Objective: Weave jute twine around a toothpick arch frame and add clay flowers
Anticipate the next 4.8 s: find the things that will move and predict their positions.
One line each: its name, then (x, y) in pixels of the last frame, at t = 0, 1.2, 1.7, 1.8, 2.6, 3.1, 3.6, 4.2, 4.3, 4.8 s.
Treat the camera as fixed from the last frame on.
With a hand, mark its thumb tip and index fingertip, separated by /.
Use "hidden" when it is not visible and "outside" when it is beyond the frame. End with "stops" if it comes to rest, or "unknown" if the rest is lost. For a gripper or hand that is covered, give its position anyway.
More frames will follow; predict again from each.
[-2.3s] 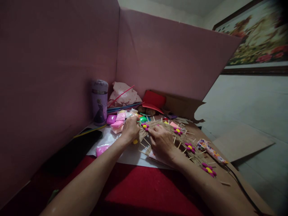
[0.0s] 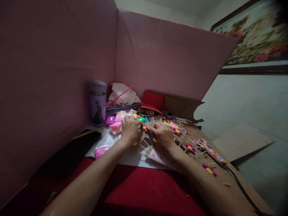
magenta clay lump: hidden hidden hidden hidden hidden (159, 132) (165, 127) (163, 127) stops
left hand: (140, 126)/(143, 125) (137, 125)/(142, 122) (138, 125)/(143, 126) (139, 126)/(143, 127) (135, 126)/(140, 125) (136, 123)/(140, 122) (160, 127)/(158, 133) (158, 124)/(158, 132) (157, 124)/(156, 132) (160, 127)/(158, 136)
right hand: (149, 131)/(146, 127) (147, 132)/(145, 130) (148, 133)/(146, 128) (149, 132)/(147, 128) (149, 134)/(147, 132) (159, 133)/(152, 123) (164, 126)/(161, 117) (163, 126)/(161, 120) (163, 126)/(161, 121) (160, 127)/(158, 123)

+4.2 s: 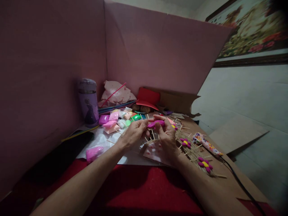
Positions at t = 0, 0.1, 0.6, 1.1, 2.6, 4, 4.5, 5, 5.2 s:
magenta clay lump: (156, 124) (156, 124) (157, 125) (157, 125) (164, 125) (166, 129) (162, 133) hidden hidden
left hand: (150, 120)/(152, 129) (150, 120)/(150, 129) (152, 124)/(152, 132) (152, 125)/(153, 131) (148, 120)/(148, 122) (149, 120)/(150, 121) (148, 120)/(150, 123) (146, 118)/(150, 125) (151, 125)/(152, 121)
right hand: (156, 122)/(155, 116) (156, 122)/(155, 117) (153, 123)/(152, 120) (155, 123)/(154, 120) (159, 122)/(156, 122) (159, 122)/(154, 126) (162, 119)/(159, 124) (162, 117)/(157, 124) (160, 118)/(156, 126)

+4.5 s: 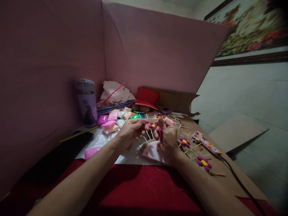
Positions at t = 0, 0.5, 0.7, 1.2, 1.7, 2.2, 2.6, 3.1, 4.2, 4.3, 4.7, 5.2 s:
left hand: (146, 120)/(149, 122) (145, 117)/(148, 124) (149, 125)/(150, 121) (147, 120)/(150, 123) (146, 120)/(149, 125) (147, 121)/(147, 125) (149, 126)/(149, 121) (148, 123)/(148, 123) (149, 122)/(147, 129) (149, 124)/(147, 128) (149, 123)/(147, 128) (148, 121)/(148, 128)
right hand: (160, 119)/(158, 124) (160, 116)/(156, 124) (158, 118)/(155, 126) (156, 119)/(152, 124) (156, 121)/(152, 128) (155, 122)/(151, 127) (155, 123)/(151, 128) (151, 125)/(151, 126) (148, 126)/(148, 123) stops

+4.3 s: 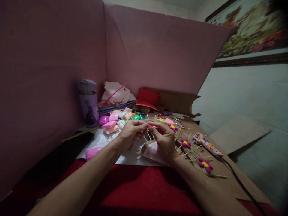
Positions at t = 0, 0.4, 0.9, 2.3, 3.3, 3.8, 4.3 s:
small magenta clay petal: (148, 126) (148, 125) (149, 125) (148, 126) (140, 128) (137, 129) (138, 128)
left hand: (150, 124)/(148, 129) (150, 124)/(148, 128) (149, 121)/(149, 129) (150, 125)/(149, 127) (136, 124)/(137, 124) (137, 127)/(136, 128) (137, 126)/(137, 128)
right hand: (149, 127)/(148, 124) (149, 127)/(149, 124) (149, 127)/(149, 125) (150, 126)/(149, 125) (154, 124)/(152, 123) stops

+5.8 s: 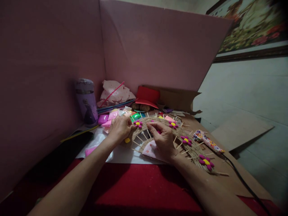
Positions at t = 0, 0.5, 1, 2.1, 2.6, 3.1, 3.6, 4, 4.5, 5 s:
magenta clay lump: (159, 131) hidden hidden hidden hidden hidden hidden hidden hidden (157, 124)
left hand: (136, 126)/(131, 126) (136, 124)/(131, 124) (137, 124)/(131, 123) (136, 121)/(129, 119) (137, 123)/(130, 118) (140, 124)/(134, 118) (133, 117)/(131, 117) (134, 127)/(135, 126) (137, 126)/(133, 125) (140, 122)/(141, 124)
right hand: (148, 126)/(146, 126) (145, 131)/(142, 129) (145, 130)/(142, 129) (146, 131)/(142, 128) (146, 130)/(143, 128) (146, 130)/(143, 128) (146, 130)/(143, 128) (146, 130)/(143, 128) (146, 130)/(143, 128) (153, 124)/(151, 117)

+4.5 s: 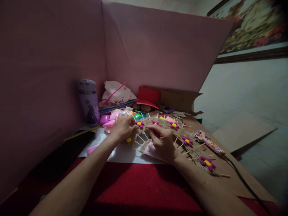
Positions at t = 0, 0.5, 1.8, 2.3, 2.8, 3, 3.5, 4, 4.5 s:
magenta clay lump: hidden (159, 124) (153, 124) (154, 125) (155, 124) (156, 125) (162, 124) (156, 127) (156, 132)
left hand: (138, 127)/(134, 125) (142, 122)/(142, 124) (149, 129)/(150, 125) (150, 128)/(150, 131) (152, 127)/(153, 128) (151, 124)/(149, 127) (145, 117)/(143, 121) (147, 118)/(146, 123) (146, 119)/(147, 121)
right hand: (147, 130)/(144, 128) (154, 124)/(152, 117) (154, 120)/(153, 121) (153, 120)/(152, 122) (153, 120)/(153, 122) (154, 121)/(153, 122) (155, 120)/(157, 123) (156, 118)/(157, 121) (154, 119)/(153, 124)

